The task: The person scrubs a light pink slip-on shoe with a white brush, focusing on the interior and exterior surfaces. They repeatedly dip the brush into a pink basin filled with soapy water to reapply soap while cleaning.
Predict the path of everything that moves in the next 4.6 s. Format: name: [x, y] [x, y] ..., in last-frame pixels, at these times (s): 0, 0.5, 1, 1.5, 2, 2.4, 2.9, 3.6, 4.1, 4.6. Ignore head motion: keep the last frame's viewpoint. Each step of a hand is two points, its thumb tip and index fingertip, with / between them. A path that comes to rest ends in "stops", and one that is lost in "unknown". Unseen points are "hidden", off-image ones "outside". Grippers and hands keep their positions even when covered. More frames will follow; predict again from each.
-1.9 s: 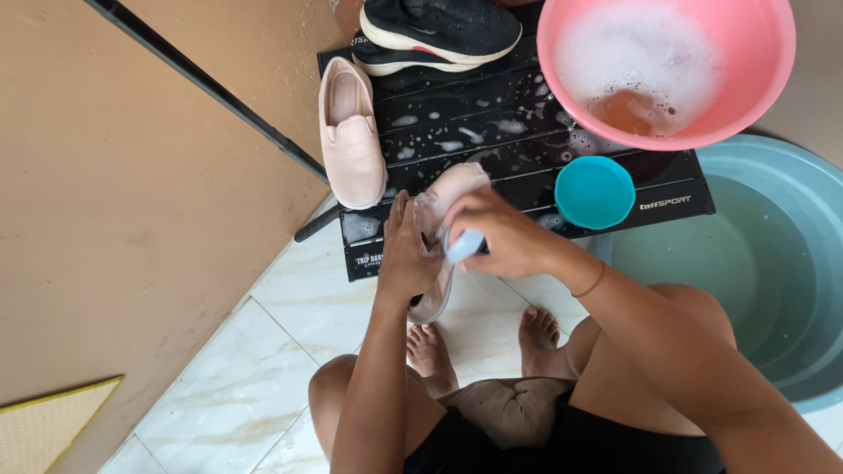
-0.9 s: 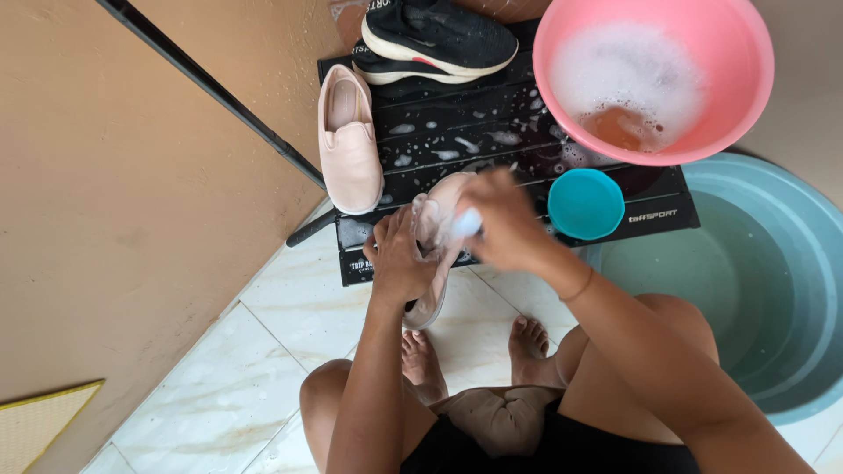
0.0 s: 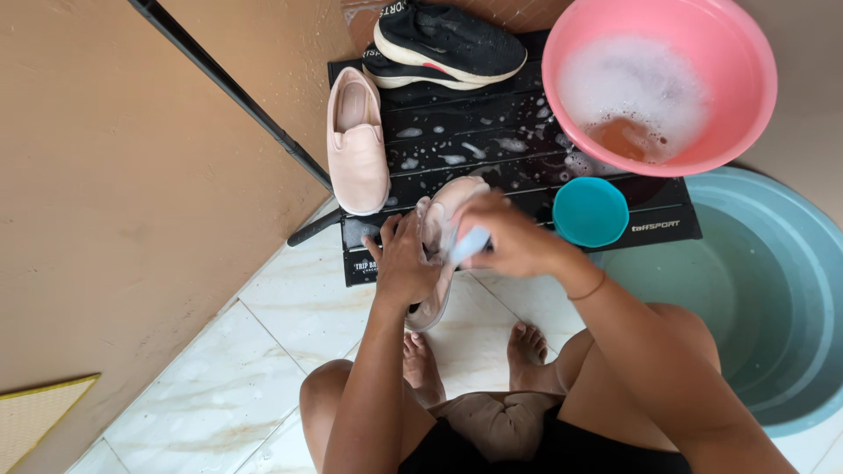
bluish-white scrub brush: [470, 244] [464, 256] [460, 248] [458, 239] [463, 218] [467, 212] [458, 233] [461, 221] [465, 205] [457, 220]
left hand: [439, 261]/[421, 208] [439, 264]/[420, 203] [439, 267]/[421, 206] [438, 270]/[419, 202] [437, 267]/[417, 203] [440, 269]/[419, 200] [440, 267]/[421, 200] [438, 269]/[417, 207] [438, 269]/[416, 194] [418, 253]/[408, 197]
right hand: [463, 263]/[461, 242] [460, 278]/[451, 257] [453, 270]/[444, 249] [450, 256]/[444, 235] [460, 232]/[459, 214] [459, 226]/[457, 209] [452, 249]/[447, 229] [458, 236]/[458, 215] [458, 217]/[461, 198] [452, 236]/[455, 214]

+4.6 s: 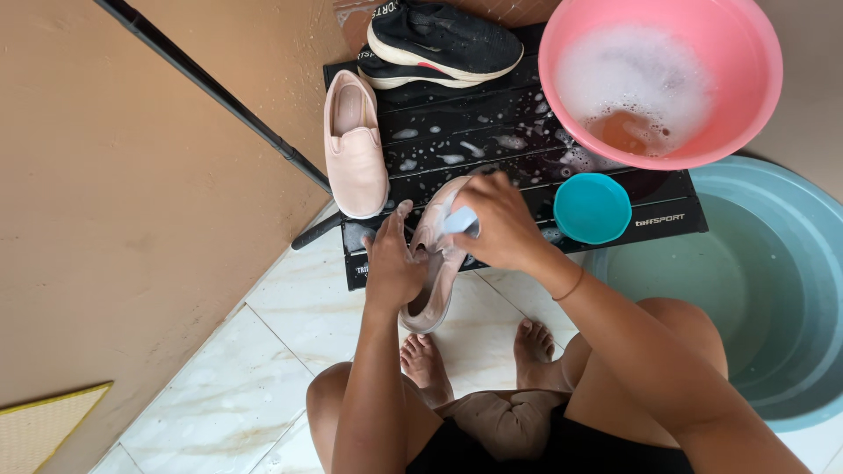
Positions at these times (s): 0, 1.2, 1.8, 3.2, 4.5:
bluish-white scrub brush: [460, 221] [468, 205] [463, 210] [474, 259] [479, 222]
left hand: [421, 255]/[410, 199] [454, 267]/[411, 203] [457, 274]/[412, 199] [442, 266]/[407, 195] [458, 273]/[416, 199]
right hand: [455, 237]/[457, 215] [461, 221]/[469, 200] [463, 225]/[466, 200] [465, 284]/[470, 256] [466, 245]/[469, 219]

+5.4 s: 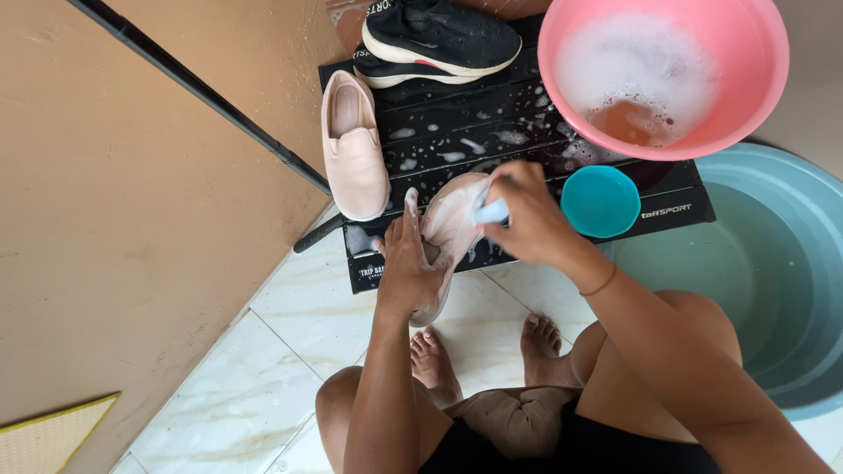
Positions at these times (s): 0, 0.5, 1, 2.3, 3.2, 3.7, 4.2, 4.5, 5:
bluish-white scrub brush: [491, 212] [495, 208] [483, 210] [480, 228] [495, 191] [487, 206] [480, 239] [483, 222] [473, 252]
right hand: [481, 228]/[493, 209] [487, 226]/[492, 204] [476, 225]/[484, 208] [469, 250]/[469, 225] [485, 205]/[496, 186] [480, 224]/[484, 204] [469, 262]/[471, 241] [471, 244]/[472, 222] [469, 278]/[468, 252]

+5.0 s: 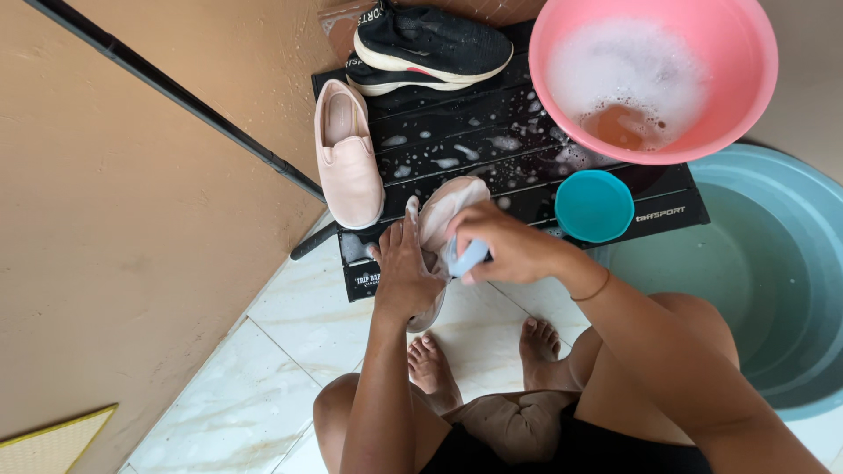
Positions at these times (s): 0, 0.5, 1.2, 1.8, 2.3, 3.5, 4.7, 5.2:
bluish-white scrub brush: [469, 255] [470, 244] [481, 190] [475, 193] [475, 185] [454, 221] [440, 215] [449, 234]
left hand: [443, 275]/[408, 202] [445, 281]/[409, 200] [451, 280]/[402, 202] [453, 266]/[403, 203] [445, 269]/[405, 202] [455, 273]/[411, 206] [459, 273]/[391, 197] [458, 276]/[398, 205]
right hand: [466, 282]/[464, 256] [465, 266]/[464, 241] [473, 205]/[475, 184] [470, 209]/[477, 186] [473, 199]/[479, 178] [456, 238]/[456, 214] [430, 232]/[433, 211] [446, 250]/[439, 226]

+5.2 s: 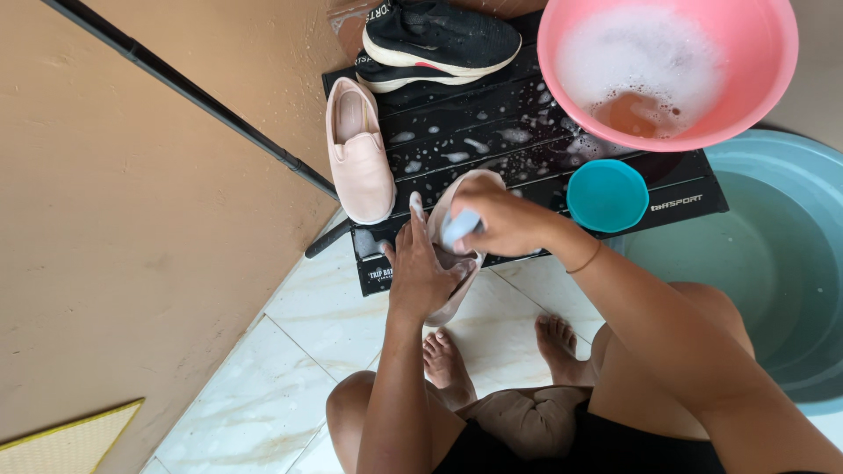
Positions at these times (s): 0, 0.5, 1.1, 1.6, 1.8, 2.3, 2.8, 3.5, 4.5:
bluish-white scrub brush: [461, 228] [473, 232] [491, 226] [477, 240] [486, 207] [498, 180] [495, 183] [486, 226] [473, 224]
left hand: [471, 269]/[410, 200] [468, 262]/[416, 198] [461, 261]/[419, 201] [460, 266]/[425, 205] [463, 261]/[424, 203] [455, 258]/[438, 209] [445, 258]/[442, 211] [423, 240]/[421, 213] [416, 234]/[421, 208]
right hand: [458, 244]/[451, 220] [472, 249]/[469, 229] [488, 244]/[487, 224] [481, 260]/[471, 238] [489, 223]/[484, 202] [493, 198]/[502, 175] [493, 201]/[497, 182] [481, 245]/[479, 226] [472, 246]/[471, 220]

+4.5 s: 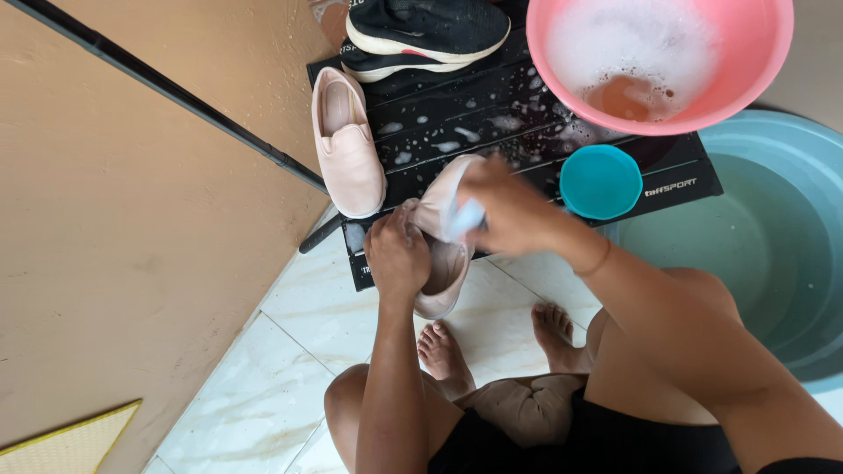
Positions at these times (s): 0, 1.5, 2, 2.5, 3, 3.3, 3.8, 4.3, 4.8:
light pink slip-on shoe: [444, 234] [449, 235] [451, 235] [447, 240] [446, 237] [449, 227] [454, 214] [467, 221] [463, 223]
bluish-white scrub brush: [465, 217] [478, 214] [483, 183] [456, 198] [446, 233] [445, 219] [474, 214] [487, 144] [524, 144]
left hand: [408, 229]/[413, 202] [438, 246]/[447, 221] [443, 235]/[445, 220] [424, 258]/[433, 210] [418, 250]/[416, 224] [409, 232]/[413, 210] [427, 243]/[437, 216] [434, 241]/[437, 234] [436, 232]/[426, 215]
right hand: [465, 239]/[463, 213] [479, 234]/[477, 209] [480, 200]/[487, 179] [457, 212]/[462, 192] [444, 255]/[437, 227] [439, 236]/[436, 211] [465, 238]/[466, 204] [477, 155]/[495, 131] [474, 210]/[471, 181]

